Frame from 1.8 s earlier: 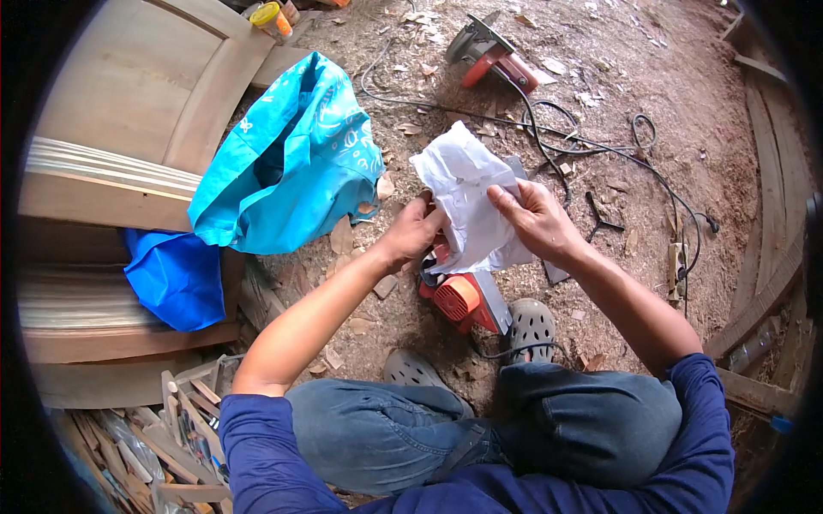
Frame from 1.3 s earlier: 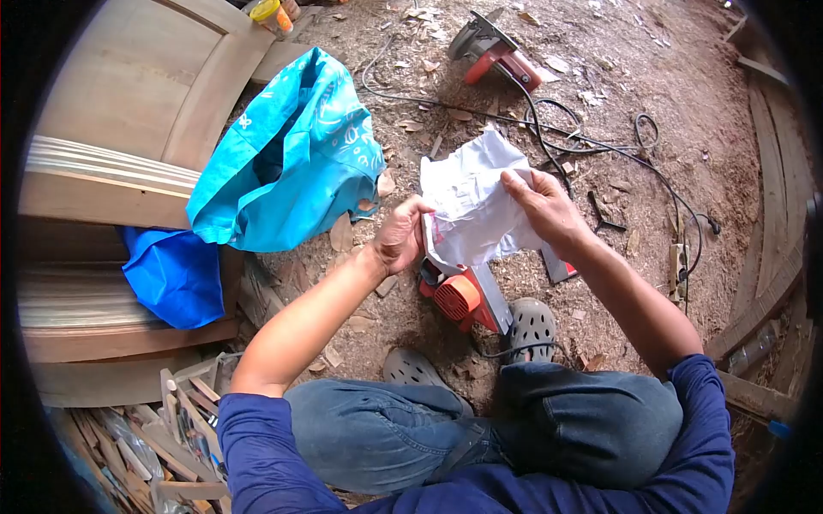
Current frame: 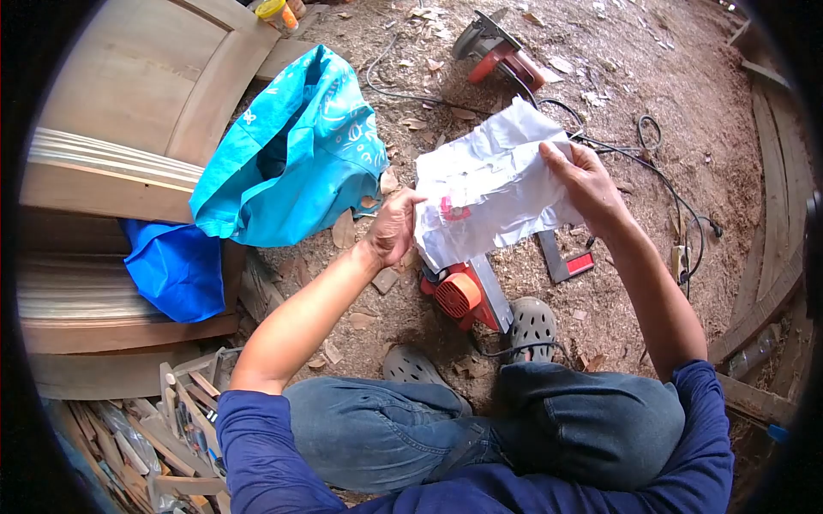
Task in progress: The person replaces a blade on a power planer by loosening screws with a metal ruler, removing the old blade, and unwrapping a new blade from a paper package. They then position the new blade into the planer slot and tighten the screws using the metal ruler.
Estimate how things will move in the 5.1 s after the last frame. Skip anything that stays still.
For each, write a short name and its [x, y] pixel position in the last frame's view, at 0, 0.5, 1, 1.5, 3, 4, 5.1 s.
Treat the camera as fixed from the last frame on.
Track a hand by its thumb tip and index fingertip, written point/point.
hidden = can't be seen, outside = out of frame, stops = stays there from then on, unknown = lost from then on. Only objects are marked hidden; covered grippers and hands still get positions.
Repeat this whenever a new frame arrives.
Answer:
white paper package with red logo: [495, 184] [493, 176] [505, 182] [544, 164] [312, 290] stops
flat notched steel planer blade: hidden [421, 221] [428, 220] [454, 212] [487, 164] [384, 226] hidden
dark metal blade clamp plate: hidden [423, 221] [429, 221] [457, 212] [487, 165] [475, 226] [533, 191]
left hand: [423, 192]/[441, 189] [424, 198]/[434, 192] [424, 207]/[434, 189] [456, 208]/[455, 180] [259, 313]/[233, 292] [386, 225]/[378, 217] [426, 255]/[430, 235]
right hand: [542, 145]/[528, 157] [552, 140]/[540, 149] [566, 149]/[564, 156] [474, 231]/[477, 227] [505, 198]/[501, 198] [443, 253]/[441, 245] [540, 210]/[542, 212]

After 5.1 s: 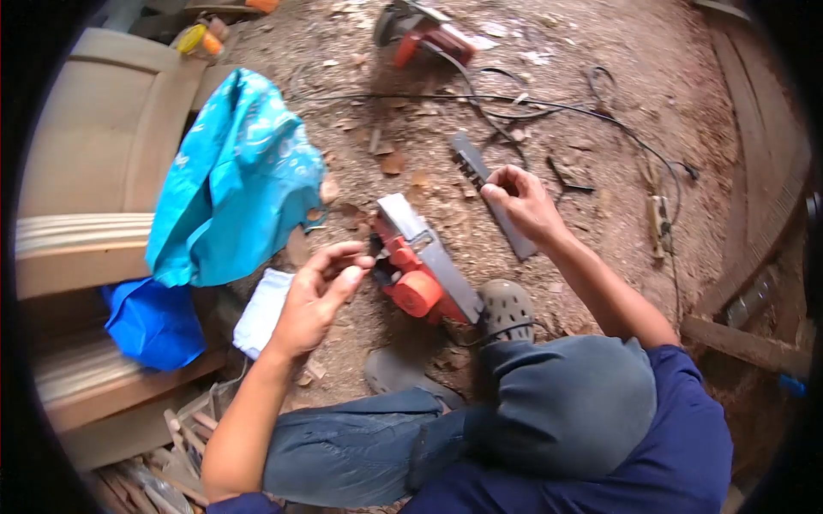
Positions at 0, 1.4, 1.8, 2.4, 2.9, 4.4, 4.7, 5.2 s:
flat notched steel planer blade: hidden [348, 252] [363, 267] [380, 278] [382, 278] [386, 284] stops
dark metal blade clamp plate: [471, 172] [518, 183] stops
left hand: [355, 271]/[360, 247] [353, 277]/[358, 262] [352, 274]/[369, 258] [369, 282]/[391, 267] [365, 283]/[391, 264] [365, 292]/[388, 272] [368, 290]/[391, 272] [365, 289]/[392, 289]
right hand: [483, 191]/[488, 192] [365, 277]/[369, 277] [393, 224]/[363, 237] [388, 268]/[356, 238] [389, 280]/[361, 245] [393, 298]/[371, 252] [394, 296]/[372, 253] [383, 265]/[375, 253]

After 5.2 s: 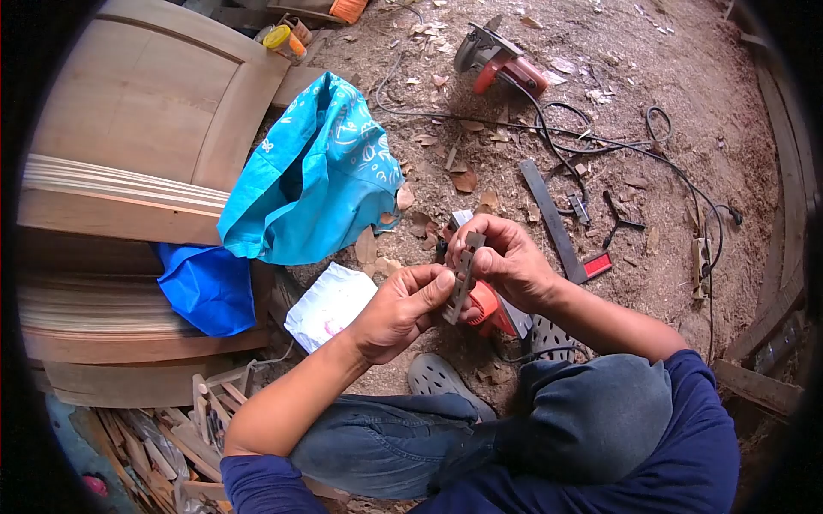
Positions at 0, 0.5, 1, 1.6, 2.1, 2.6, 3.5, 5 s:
flat notched steel planer blade: [464, 278] [468, 271] [460, 266] [462, 262] [465, 260] [465, 260] [465, 256] [450, 260]
left hand: [446, 276]/[468, 281] [450, 272]/[475, 278] [444, 268]/[467, 279] [443, 272]/[463, 281] [447, 266]/[467, 273] [447, 264]/[463, 281] [439, 269]/[462, 273] [418, 261]/[462, 269]
right hand: [467, 256]/[459, 247] [473, 250]/[464, 242] [474, 237]/[460, 236] [469, 271]/[458, 232] [465, 285]/[456, 230] [476, 245]/[461, 228] [460, 300]/[457, 228] [461, 239]/[460, 236]

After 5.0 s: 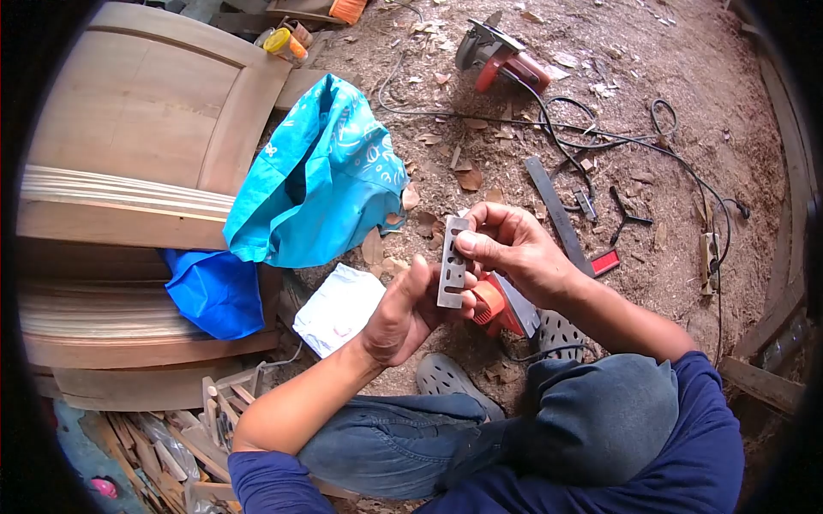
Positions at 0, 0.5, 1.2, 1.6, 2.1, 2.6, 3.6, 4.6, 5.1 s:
flat notched steel planer blade: [453, 262] [455, 268] [476, 235] [501, 204] [490, 248] stops
left hand: [420, 264]/[466, 272] [424, 276]/[469, 278] [468, 254]/[472, 249] [503, 223]/[498, 221] [461, 252]/[456, 247] [484, 250]/[479, 247] [487, 252]/[478, 252] stops
right hand: [463, 241]/[462, 238] [467, 239]/[461, 244] [499, 233]/[485, 225] [512, 217]/[506, 215] [507, 242]/[504, 239] [501, 248]/[495, 244] [505, 245]/[498, 241] stops

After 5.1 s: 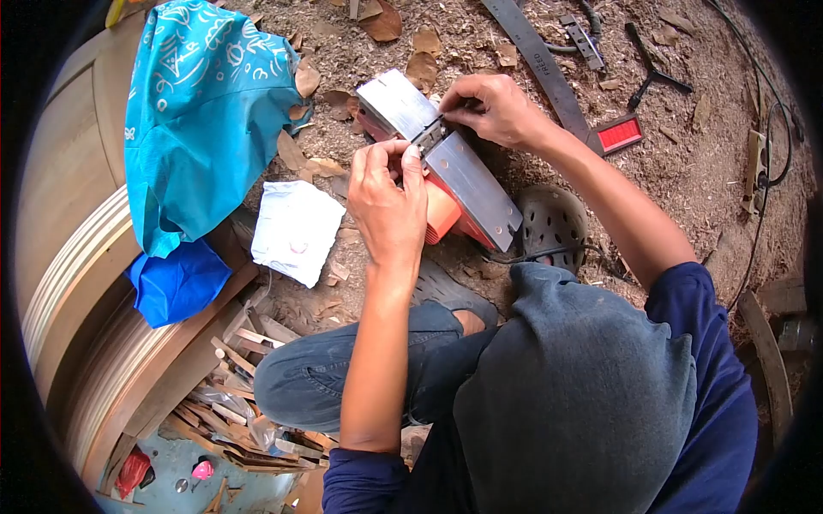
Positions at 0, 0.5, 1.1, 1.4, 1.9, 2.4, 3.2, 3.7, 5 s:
right hand: [450, 117]/[444, 108] [454, 120]/[452, 111] [454, 122]/[449, 111] [453, 121]/[449, 112] [453, 128]/[453, 121] [450, 126]/[455, 121] [455, 122]/[451, 112] [453, 129]/[453, 121] [451, 125]/[455, 122]

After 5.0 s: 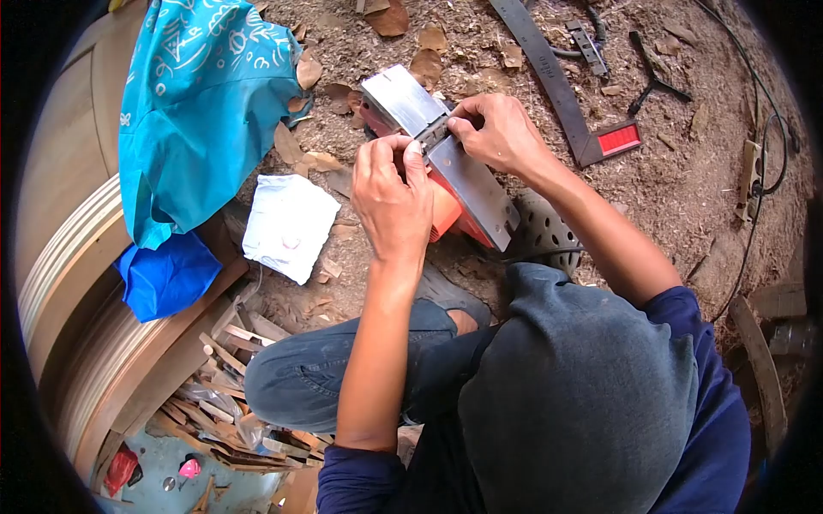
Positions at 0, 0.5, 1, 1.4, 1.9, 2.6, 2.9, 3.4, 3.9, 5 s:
left hand: [412, 144]/[402, 147] [413, 145]/[403, 146] [411, 144]/[401, 145] [411, 145]/[401, 147] [411, 143]/[399, 145] [413, 145]/[401, 146] [412, 147]/[400, 145] [408, 146]/[399, 147] [407, 148]/[398, 148] [247, 414]/[256, 405]
right hand: [454, 122]/[457, 120] [455, 127]/[455, 119] [452, 125]/[457, 124] [449, 126]/[457, 126] [430, 144]/[438, 140] [432, 146]/[440, 143] [429, 149]/[439, 143] [430, 145]/[434, 138] [428, 147]/[439, 147] [547, 68]/[541, 50]

